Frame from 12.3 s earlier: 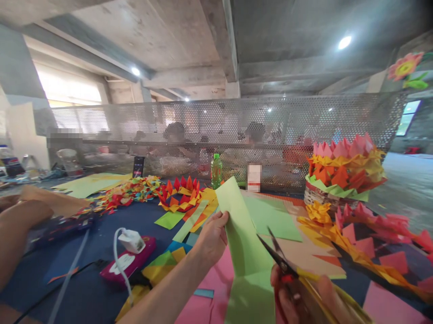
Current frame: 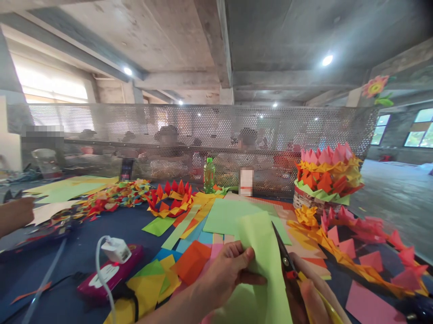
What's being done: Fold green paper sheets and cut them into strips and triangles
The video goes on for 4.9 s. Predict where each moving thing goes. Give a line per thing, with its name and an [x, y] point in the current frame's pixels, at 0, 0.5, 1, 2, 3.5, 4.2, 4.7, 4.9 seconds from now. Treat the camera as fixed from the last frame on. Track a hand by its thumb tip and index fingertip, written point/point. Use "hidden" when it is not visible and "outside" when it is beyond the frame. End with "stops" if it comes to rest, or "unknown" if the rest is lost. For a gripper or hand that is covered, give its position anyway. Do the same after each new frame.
scissors with red and yellow handles: [291, 272] [292, 269] [292, 267] [294, 243] [284, 254] stops
light green folded paper sheet: [267, 270] [268, 272] [269, 271] [246, 258] [236, 296] [239, 300] [254, 285] [261, 279]
left hand: [258, 248]/[268, 252] [261, 254]/[271, 257] [261, 254]/[271, 259] [239, 227]/[235, 235] [248, 274]/[232, 232] [248, 271]/[238, 239] unknown
right hand: [302, 275]/[279, 280] [310, 270]/[283, 281] [307, 265]/[289, 278] [285, 245]/[286, 244] [276, 275]/[270, 276] [275, 275]/[270, 276] [273, 274]/[269, 272] [273, 272]/[267, 246]

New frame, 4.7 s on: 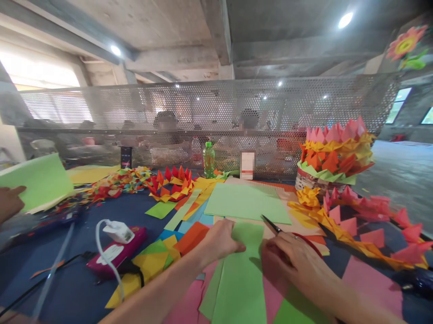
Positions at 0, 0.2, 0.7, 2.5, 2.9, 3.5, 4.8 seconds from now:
light green folded paper sheet: [252, 261] [259, 256] [266, 212] [265, 214] [255, 228] [255, 242] [259, 230]
light green paper strip: [210, 295] [210, 295] [210, 295] [251, 280] [271, 254] hidden hidden
right hand: [271, 251]/[267, 249] [271, 250]/[266, 226] [280, 230]/[278, 229] [282, 227]/[273, 223] [276, 235]/[271, 228] [273, 253]/[269, 225] unknown

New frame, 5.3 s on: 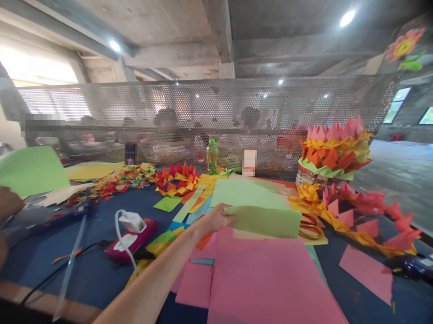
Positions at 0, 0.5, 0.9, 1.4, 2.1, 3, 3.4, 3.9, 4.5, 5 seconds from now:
light green folded paper sheet: [264, 221] [267, 223] [265, 217] [266, 221] [281, 227] [282, 228] [267, 221] [274, 228] [278, 236] [291, 246]
small green paper square: hidden hidden [252, 233] [255, 237] [256, 236] [253, 232] [252, 219] [251, 227] [254, 230] [258, 233]
left hand: [240, 222]/[238, 221] [245, 225]/[244, 225] [240, 228]/[244, 228] [244, 233]/[249, 232] [254, 233]/[263, 228] [256, 232]/[260, 231] [251, 218]/[253, 218] [252, 223]/[260, 222] [254, 224]/[258, 227] [257, 222]/[261, 232]

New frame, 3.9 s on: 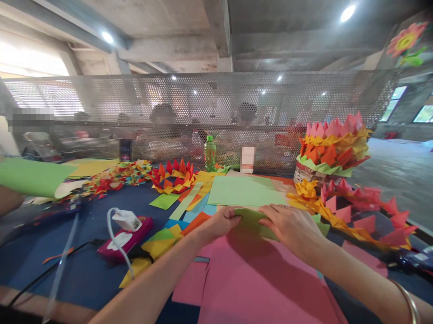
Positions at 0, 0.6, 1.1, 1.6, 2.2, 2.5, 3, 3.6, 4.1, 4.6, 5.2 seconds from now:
scissors with red and yellow handles: [309, 225] [309, 225] [309, 225] [309, 225] [309, 225] [309, 225] [309, 225] [309, 225] [290, 217] [290, 212] hidden
light green folded paper sheet: [272, 225] [275, 232] [289, 243] [286, 245] [286, 249] [285, 249] [285, 249] [287, 254] [249, 195] [246, 189] [229, 188]
small green paper square: [249, 224] [251, 227] [255, 230] [253, 228] [254, 228] [253, 228] [252, 229] [253, 235] [226, 200] [215, 191] [215, 191]
left hand: [250, 220]/[258, 218] [252, 221]/[256, 224] [255, 219]/[259, 229] [255, 214]/[261, 222] [255, 213]/[261, 217] [254, 213]/[261, 217] [257, 216]/[262, 218] [262, 239]/[266, 228] [237, 200]/[234, 195] [226, 189]/[223, 184] [223, 186]/[220, 182]
right hand: [264, 222]/[264, 218] [264, 216]/[268, 219] [265, 218]/[271, 225] [264, 218]/[264, 223] [261, 219]/[261, 221] [261, 219]/[263, 222] [261, 219]/[263, 222] [260, 223]/[265, 228] [297, 213]/[293, 213] [290, 214]/[280, 210] unknown

